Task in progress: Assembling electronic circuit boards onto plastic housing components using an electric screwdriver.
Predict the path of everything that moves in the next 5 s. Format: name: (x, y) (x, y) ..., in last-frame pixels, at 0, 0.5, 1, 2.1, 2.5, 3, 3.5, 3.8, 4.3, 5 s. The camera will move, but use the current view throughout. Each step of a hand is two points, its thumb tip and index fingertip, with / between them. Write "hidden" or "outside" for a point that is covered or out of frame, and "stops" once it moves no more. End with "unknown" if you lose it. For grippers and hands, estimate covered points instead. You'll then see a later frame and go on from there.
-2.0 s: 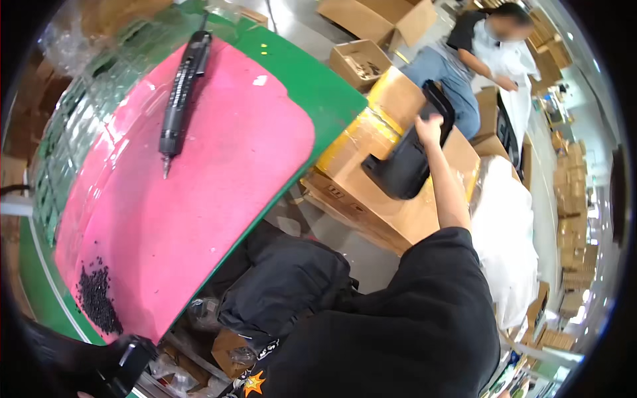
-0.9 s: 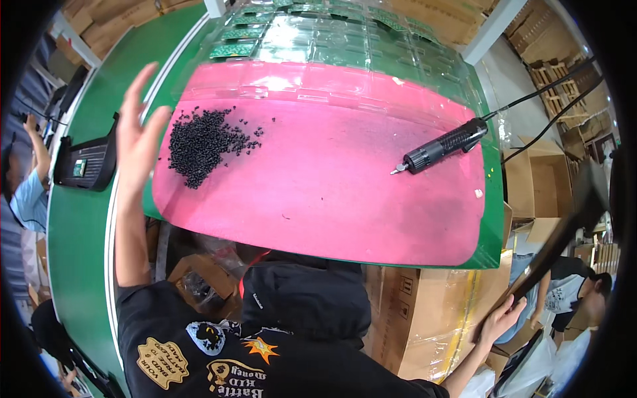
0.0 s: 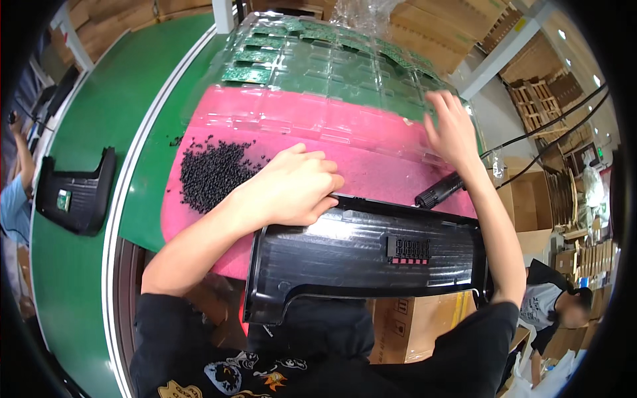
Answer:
black plastic housing: (370, 251) (374, 255) (357, 248) stops
black electric screwdriver: (445, 187) (445, 187) (445, 187) (445, 187) (445, 187) (445, 187) (445, 187) (456, 189) (512, 178) (482, 274)
green circuit board: hidden (418, 67) (401, 124) (403, 237) (396, 242) (389, 242) (401, 249) stops
left hand: (327, 203)/(324, 190) (338, 203)/(339, 190) (333, 154)/(351, 89) (362, 248)/(379, 213) (355, 253)/(368, 219) (350, 257)/(364, 215) (242, 173)/(258, 155) (255, 172)/(267, 161) (274, 148)/(279, 136) (406, 240)/(413, 226)
right hand: (429, 116)/(431, 97) (407, 79)/(412, 64) (450, 164)/(443, 128) (420, 258)/(430, 227) (416, 261)/(424, 230) (411, 263)/(418, 228) (470, 197)/(473, 172) (451, 176)/(446, 185) (512, 165)/(500, 142) (557, 307)/(556, 263)

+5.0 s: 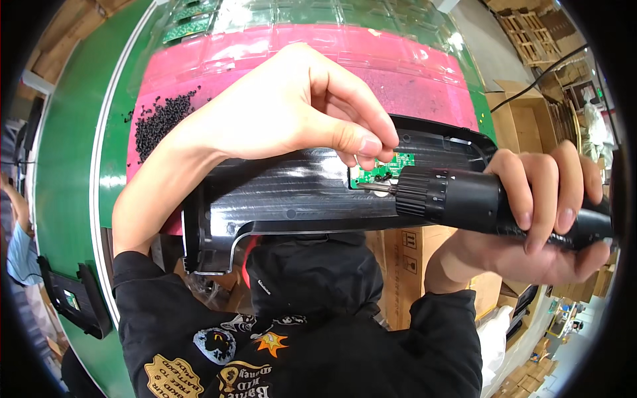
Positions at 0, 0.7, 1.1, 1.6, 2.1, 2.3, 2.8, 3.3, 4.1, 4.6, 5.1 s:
black electric screwdriver: (493, 204) (493, 195) (504, 152) (499, 132) (492, 121) (493, 147) (468, 174) (450, 126) (449, 158) (448, 187) (412, 187)
left hand: (375, 158)/(384, 139) (367, 163)/(385, 147) (332, 154)/(350, 143) (329, 162)/(353, 155) (309, 162)/(357, 156) (314, 159)/(354, 152) (356, 172)/(379, 145) (341, 141)/(348, 128) (344, 157)/(365, 137) (357, 177)/(370, 150) (335, 151)/(371, 135)
right hand: (594, 264)/(592, 196) (576, 291)/(585, 218) (588, 190)/(551, 125) (551, 129)/(507, 99) (531, 108)/(487, 82) (568, 164)/(522, 108) (579, 248)/(564, 152) (538, 126)/(462, 79) (586, 184)/(537, 117) (576, 237)/(532, 146) (523, 259)/(462, 150)

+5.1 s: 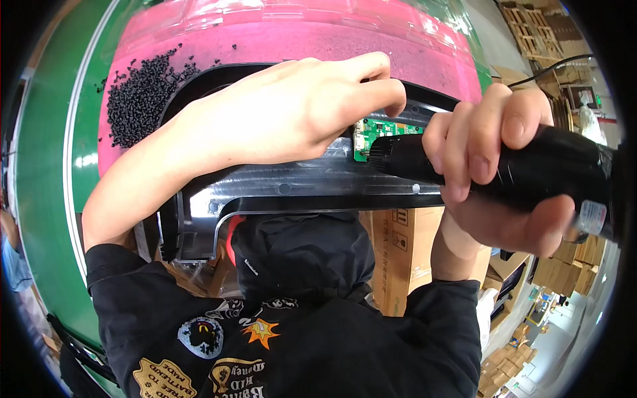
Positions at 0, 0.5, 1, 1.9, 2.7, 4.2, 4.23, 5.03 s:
black plastic housing: (336, 151) (336, 151) (336, 151) (336, 151) (336, 151) (386, 98) (377, 85) (33, 165)
black plastic housing: hidden hidden hidden hidden hidden (465, 234) (465, 234) (486, 237)
black electric screwdriver: (493, 167) (484, 157) (502, 165) (529, 149) (520, 149) (471, 62) stops
green circuit board: (383, 135) (383, 135) (383, 135) (383, 135) (383, 135) (358, 89) (336, 79) hidden
left hand: (343, 116)/(386, 101) (344, 119)/(405, 80) (363, 150)/(435, 104) (328, 149)/(370, 108) (325, 148)/(368, 109) (93, 33)/(101, 14) (61, 63)/(65, 46) (23, 190)/(27, 176)
right hand: (564, 261)/(516, 130) (526, 190)/(456, 89) (591, 280)/(596, 178) (581, 167)/(543, 117) (581, 162)/(542, 112) (531, 186)/(533, 188) (520, 192)/(523, 194) (486, 232)/(486, 232)

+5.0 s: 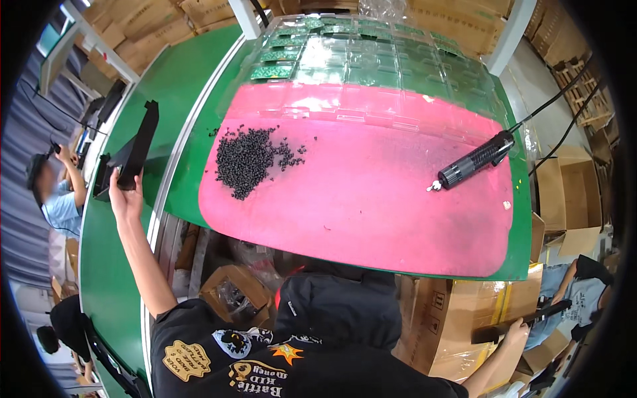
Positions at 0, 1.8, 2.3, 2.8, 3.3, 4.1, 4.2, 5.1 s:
black plastic housing: (129, 159) (111, 204) stops
black plastic housing: (520, 323) (419, 228) (384, 237) (367, 233) (374, 235) stops
green circuit board: (272, 72) (272, 72) (272, 72) (268, 67) (276, 67) (412, 164) (424, 175) (399, 225)
left hand: (115, 171)/(122, 164) (346, 121)/(333, 58) (348, 197)/(359, 183) (335, 188)/(350, 175) (338, 191)/(349, 178) (376, 160)/(398, 136) (388, 166)/(410, 144) (356, 235)/(377, 201)

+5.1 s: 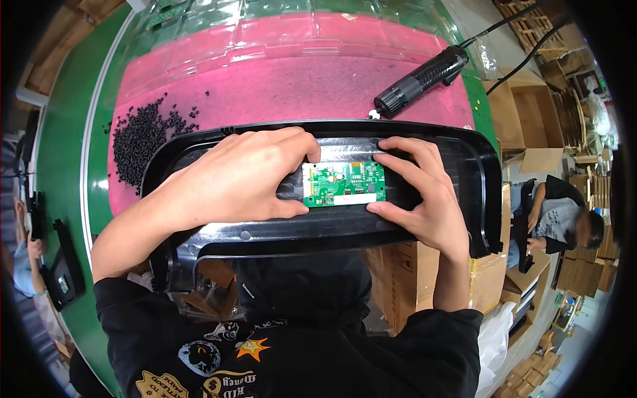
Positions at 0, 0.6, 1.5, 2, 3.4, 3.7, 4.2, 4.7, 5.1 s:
black electric screwdriver: (421, 82) (421, 82) (458, 63) (516, 212) (480, 268) (482, 224) (478, 158) (467, 133) (520, 179)
green circuit board: (344, 184) (342, 200) (346, 194) (346, 194) (346, 194) (346, 187) (350, 184) (348, 184) (353, 186)
left hand: (293, 206)/(309, 157) (301, 209)/(317, 159) (205, 116)/(211, 103) (280, 143)/(293, 127) (336, 180)/(345, 179) (330, 168)/(335, 156) (313, 217)/(309, 191) (289, 208)/(308, 181) (336, 187)/(332, 166)
right hand: (376, 205)/(381, 158) (388, 221)/(398, 151) (450, 49)/(448, 40) unknown

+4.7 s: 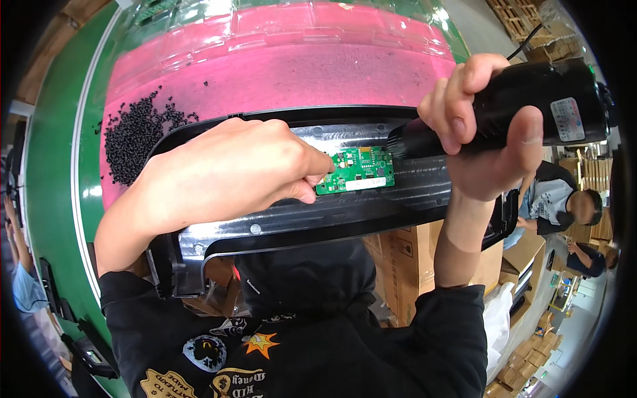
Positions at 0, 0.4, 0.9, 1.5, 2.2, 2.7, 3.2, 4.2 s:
black electric screwdriver: (498, 111) (524, 157) (557, 137) (544, 141) (461, 132) (450, 132) (509, 179) (433, 134)
left hand: (298, 197)/(315, 168) (347, 172)/(342, 151) (331, 155)/(323, 130) (303, 107)/(316, 98) (322, 101)/(308, 97) (315, 118)/(310, 106) (342, 154)/(347, 134) (333, 121)/(328, 102)

